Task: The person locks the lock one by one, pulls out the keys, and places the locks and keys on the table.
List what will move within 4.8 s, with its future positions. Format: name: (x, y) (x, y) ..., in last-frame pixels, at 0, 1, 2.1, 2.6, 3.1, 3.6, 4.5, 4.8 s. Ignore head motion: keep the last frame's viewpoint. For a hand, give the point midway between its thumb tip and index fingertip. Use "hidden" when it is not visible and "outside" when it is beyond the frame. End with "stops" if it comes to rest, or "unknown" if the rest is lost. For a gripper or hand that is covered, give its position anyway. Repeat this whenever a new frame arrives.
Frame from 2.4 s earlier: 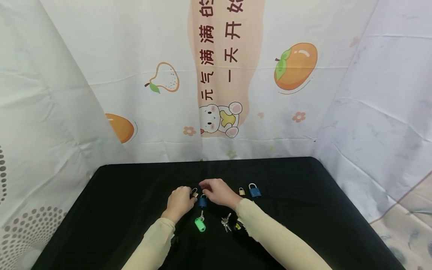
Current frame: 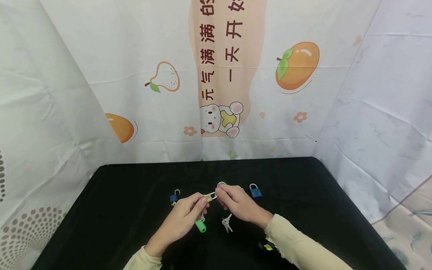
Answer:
small brass padlock: (210, 197) (217, 196) (227, 178) (239, 165) (243, 167) (238, 174) (235, 179) (235, 180)
tiny silver key: hidden hidden hidden (224, 183) (232, 187) (233, 188) stops
left hand: (211, 205) (219, 204) (228, 185) (227, 188) (235, 191) (236, 193) (192, 195) (174, 200)
right hand: (222, 199) (225, 200) (231, 176) (243, 163) (248, 165) (243, 173) (236, 175) (204, 181)

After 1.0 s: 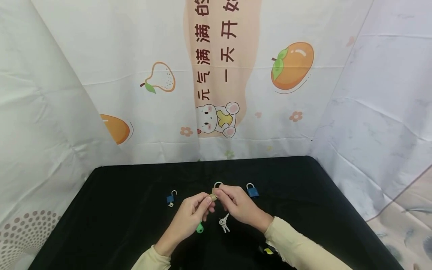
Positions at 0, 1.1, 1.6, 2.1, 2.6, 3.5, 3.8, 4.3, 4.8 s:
small brass padlock: (214, 197) (224, 178) (236, 165) (240, 167) (235, 174) (232, 179) stops
tiny silver key: hidden hidden (220, 183) (228, 187) (229, 188) stops
left hand: (216, 204) (225, 185) (224, 188) (231, 191) (233, 193) (189, 196) (171, 201) (171, 205) (174, 203)
right hand: (221, 200) (227, 176) (239, 163) (245, 164) (239, 173) (232, 175) (201, 181) (175, 192) (178, 187)

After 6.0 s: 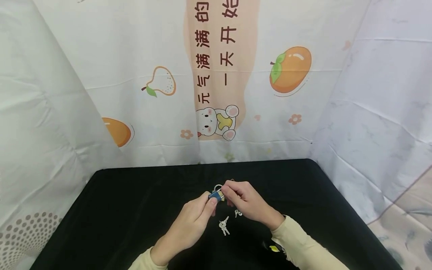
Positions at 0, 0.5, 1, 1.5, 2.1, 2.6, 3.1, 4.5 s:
blue padlock: (215, 197) (215, 194) (218, 197) (220, 195) (220, 195) (228, 188) (220, 192) (190, 190)
left hand: (219, 207) (217, 205) (222, 209) (222, 206) (220, 210) (196, 216) (185, 216) (189, 196)
right hand: (228, 196) (226, 197) (228, 197) (229, 190) (226, 191) (234, 185) (225, 191) (194, 187)

